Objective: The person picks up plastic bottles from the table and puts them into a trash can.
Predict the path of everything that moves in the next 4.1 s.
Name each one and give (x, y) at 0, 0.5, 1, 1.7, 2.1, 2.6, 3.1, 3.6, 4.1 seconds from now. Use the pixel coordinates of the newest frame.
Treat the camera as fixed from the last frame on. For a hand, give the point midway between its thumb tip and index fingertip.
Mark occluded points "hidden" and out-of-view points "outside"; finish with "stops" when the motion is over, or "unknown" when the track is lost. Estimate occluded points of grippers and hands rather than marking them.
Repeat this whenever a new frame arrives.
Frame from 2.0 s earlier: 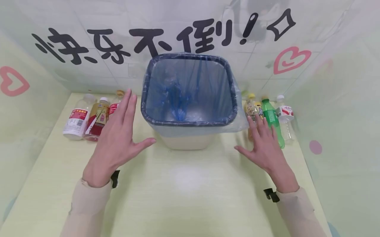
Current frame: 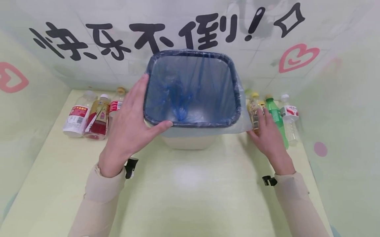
yellow-capped iced tea bottle: (255, 113) (255, 113) (255, 113) (255, 111) (255, 107) (255, 108) (260, 108) (267, 100) (271, 92)
right hand: (247, 118) (253, 115) (252, 120) (253, 119) (253, 116) (252, 118) (259, 109) (267, 101) (272, 93)

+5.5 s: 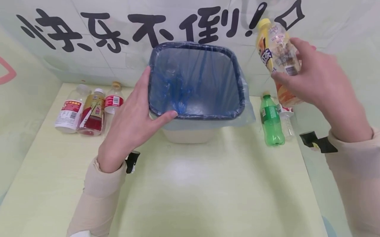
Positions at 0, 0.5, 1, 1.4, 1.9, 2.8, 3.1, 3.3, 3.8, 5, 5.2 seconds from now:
yellow-capped iced tea bottle: (279, 61) (260, 55) (236, 52) (211, 60) (196, 69) (183, 105) stops
right hand: (277, 58) (259, 49) (234, 48) (208, 56) (195, 67) (181, 78) (174, 81) (174, 81) (192, 81) unknown

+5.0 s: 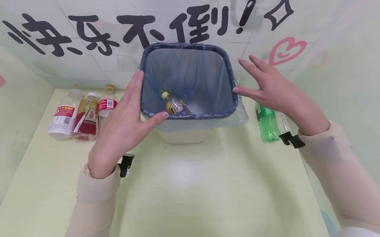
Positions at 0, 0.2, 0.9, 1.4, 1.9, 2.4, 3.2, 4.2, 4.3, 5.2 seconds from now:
green soda bottle: (268, 121) (268, 121) (268, 121) (268, 121) (268, 121) (268, 121) (268, 121) (268, 121) (268, 121) (258, 112)

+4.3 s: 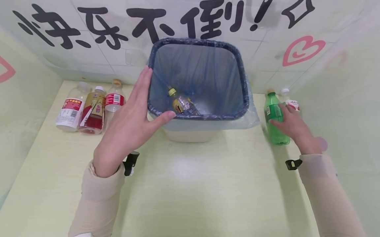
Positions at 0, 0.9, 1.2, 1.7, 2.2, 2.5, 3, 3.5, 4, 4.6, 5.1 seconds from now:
green soda bottle: (275, 117) (270, 117) (269, 116) (264, 114) (264, 114) (266, 113) (273, 106) (277, 103) (281, 97) (288, 91) (289, 83)
right hand: (268, 112) (265, 115) (264, 115) (259, 115) (260, 115) (261, 111) (269, 105) (272, 100) (275, 95) (282, 87) (283, 80)

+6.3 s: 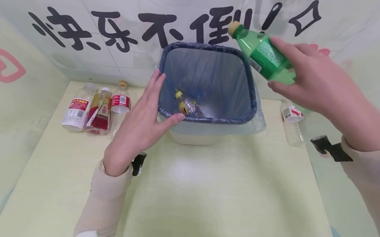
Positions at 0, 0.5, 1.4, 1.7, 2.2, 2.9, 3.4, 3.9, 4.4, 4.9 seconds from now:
green soda bottle: (271, 63) (236, 54) (207, 59) (209, 103) stops
right hand: (265, 61) (231, 55) (202, 60) (191, 67) (190, 69) (227, 75) (252, 76) (288, 88) (295, 91) (310, 97)

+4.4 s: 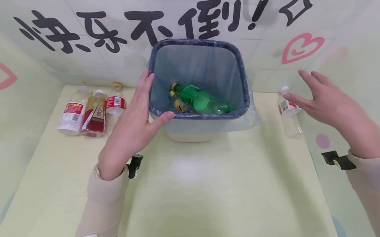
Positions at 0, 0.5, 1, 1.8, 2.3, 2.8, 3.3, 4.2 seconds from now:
clear water bottle with white cap and red-white label: (290, 112) (290, 112) (290, 112) (290, 112) (290, 112) (290, 112) (284, 108) (281, 107)
right hand: (290, 83) (306, 87) (305, 92) (296, 101) (289, 105) (286, 106) (284, 108) (286, 110)

